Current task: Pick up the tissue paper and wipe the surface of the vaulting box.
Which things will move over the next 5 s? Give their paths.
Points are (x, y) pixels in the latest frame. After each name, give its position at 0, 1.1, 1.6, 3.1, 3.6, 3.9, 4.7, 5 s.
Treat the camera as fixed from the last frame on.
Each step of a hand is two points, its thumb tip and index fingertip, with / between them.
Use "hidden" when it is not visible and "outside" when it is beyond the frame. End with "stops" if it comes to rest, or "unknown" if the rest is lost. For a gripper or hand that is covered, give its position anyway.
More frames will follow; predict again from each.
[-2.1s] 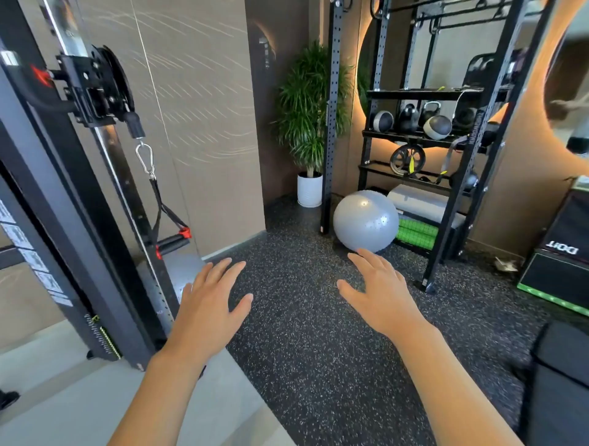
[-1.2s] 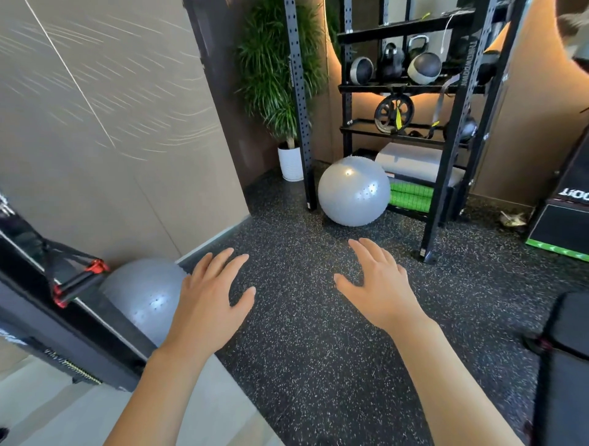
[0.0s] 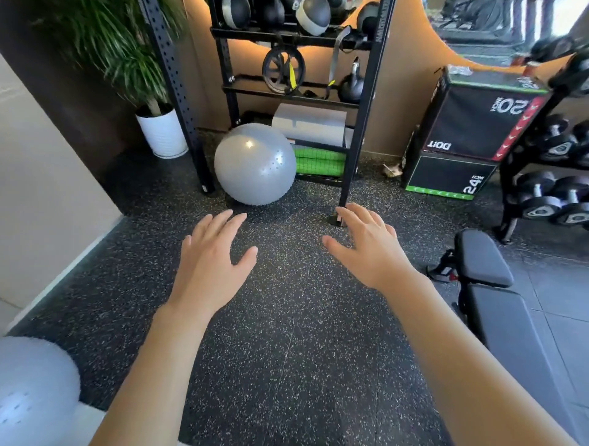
left hand: (253, 246)/(243, 214) (393, 124)/(388, 106) (400, 96)/(399, 80) (465, 63)/(463, 54) (473, 50)/(473, 45) (475, 38)/(476, 33) stops
right hand: (325, 234)/(340, 204) (439, 126)/(447, 117) (441, 99)/(454, 91) (495, 69)/(508, 67) (496, 58)/(509, 56) (495, 45)/(509, 43) (495, 43)/(503, 43) (496, 40)/(502, 38)

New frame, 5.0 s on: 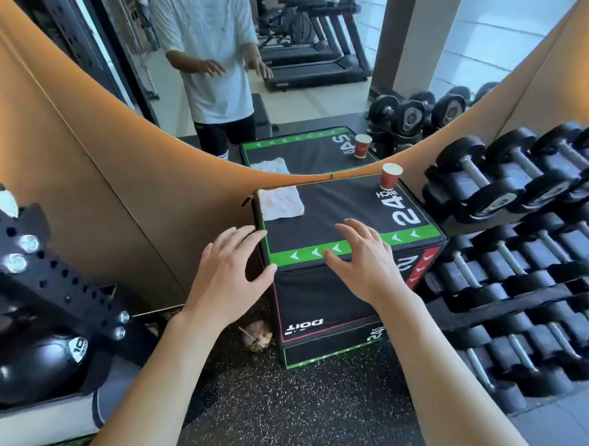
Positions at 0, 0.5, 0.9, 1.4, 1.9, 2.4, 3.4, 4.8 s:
white tissue paper: (281, 202) (281, 202) (281, 202) (275, 200) (286, 215) (324, 239) (316, 243) (354, 254)
left hand: (271, 263)/(262, 231) (248, 219)/(244, 197) (239, 195)/(239, 180) (237, 207)/(238, 194) (266, 225)/(269, 212) (302, 244)/(310, 235) (294, 241)/(299, 226) (322, 229)/(333, 215)
right hand: (326, 249)/(337, 223) (288, 208)/(298, 191) (271, 192)/(282, 182) (269, 205)/(276, 196) (288, 221)/(289, 215) (327, 237)/(328, 233) (308, 237)/(318, 234) (345, 239)/(359, 241)

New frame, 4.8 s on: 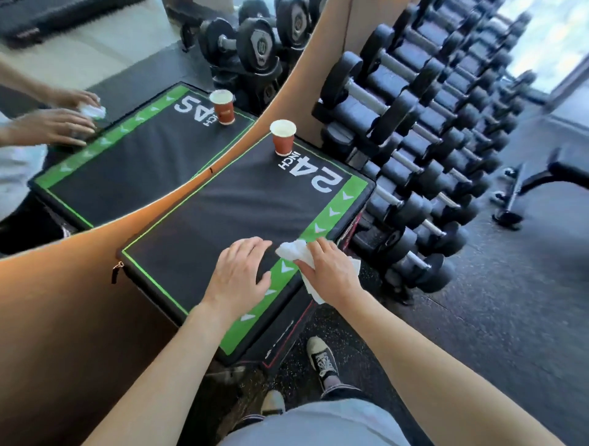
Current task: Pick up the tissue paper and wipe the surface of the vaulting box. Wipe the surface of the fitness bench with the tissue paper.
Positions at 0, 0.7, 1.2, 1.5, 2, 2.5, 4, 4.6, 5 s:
white tissue paper: (308, 262) (479, 400) outside outside outside outside outside outside outside
left hand: (267, 272)/(267, 243) (421, 360)/(435, 322) outside outside outside outside outside outside outside
right hand: (298, 261)/(311, 250) (470, 384)/(486, 390) outside outside outside outside outside outside outside

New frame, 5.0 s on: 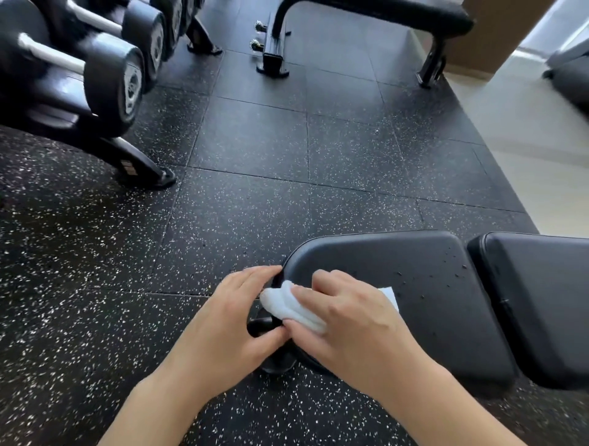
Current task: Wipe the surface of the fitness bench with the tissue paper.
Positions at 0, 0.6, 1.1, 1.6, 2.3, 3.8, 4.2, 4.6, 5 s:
white tissue paper: (301, 308) (296, 323) (332, 258) (364, 244) (349, 278) (411, 241) (359, 266) (406, 264) (427, 244)
left hand: (286, 329)/(280, 265) (269, 323)/(265, 259) (285, 339)/(275, 273) (289, 323)/(282, 270) (284, 310)/(288, 269) (322, 292)/(335, 271) (335, 292)/(347, 272) (350, 297)/(361, 286) (329, 284)/(347, 284)
right hand: (290, 319)/(296, 302) (281, 328)/(294, 305) (320, 243)/(333, 239) (356, 229)/(367, 227) (340, 271)/(348, 260) (409, 223)/(416, 233) (355, 258)/(365, 256) (400, 248)/(393, 229) (426, 231)/(433, 238)

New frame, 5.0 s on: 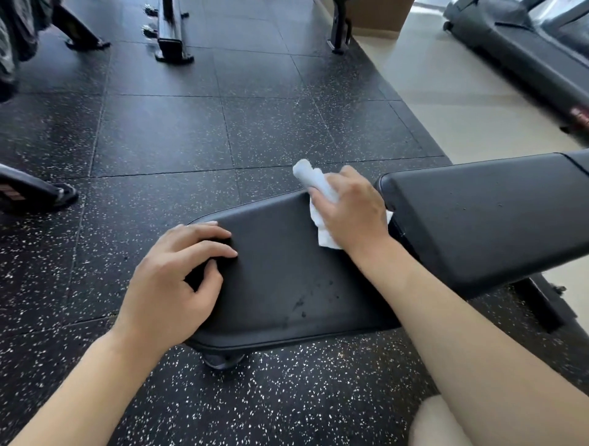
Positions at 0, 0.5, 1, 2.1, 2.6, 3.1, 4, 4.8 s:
white tissue paper: (319, 198) (362, 241) (373, 246) (332, 230) (384, 289) (333, 175) (261, 229) (273, 205)
left hand: (211, 261)/(233, 256) (238, 273)/(249, 261) (247, 274)/(262, 270) (223, 270)/(238, 258) (292, 267)/(298, 244) (296, 269)/(299, 244) (220, 261)/(231, 240) (186, 270)/(204, 264)
right hand: (312, 184)/(325, 190) (350, 230)/(354, 223) (368, 233)/(377, 240) (325, 218)/(334, 218) (378, 284)/(372, 259) (331, 167)/(337, 177) (256, 222)/(267, 219) (264, 193)/(274, 190)

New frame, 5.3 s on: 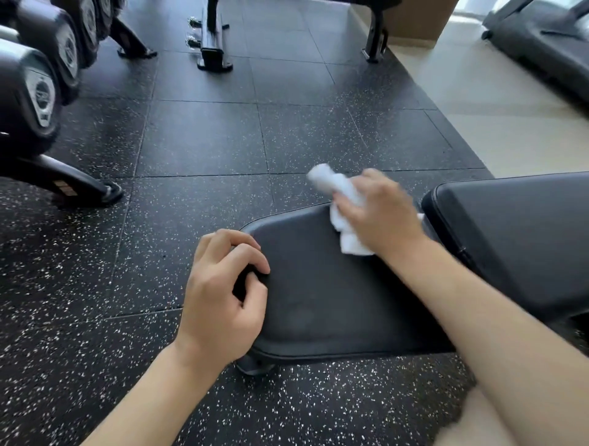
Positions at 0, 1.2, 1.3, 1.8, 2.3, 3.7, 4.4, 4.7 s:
white tissue paper: (341, 202) (376, 205) (333, 236) (448, 282) (395, 196) (379, 241) (261, 323) (384, 210)
left hand: (245, 271)/(262, 270) (292, 282)/(301, 251) (298, 278)/(306, 246) (364, 268)/(366, 241) (354, 264)/(363, 240) (238, 245)/(254, 242) (227, 240)/(250, 235) (244, 249)/(262, 239)
right hand: (339, 191)/(348, 194) (373, 195)/(382, 202) (326, 229)/(332, 226) (445, 274)/(439, 255) (397, 185)/(401, 194) (371, 234)/(377, 230) (252, 326)/(247, 294) (382, 203)/(388, 207)

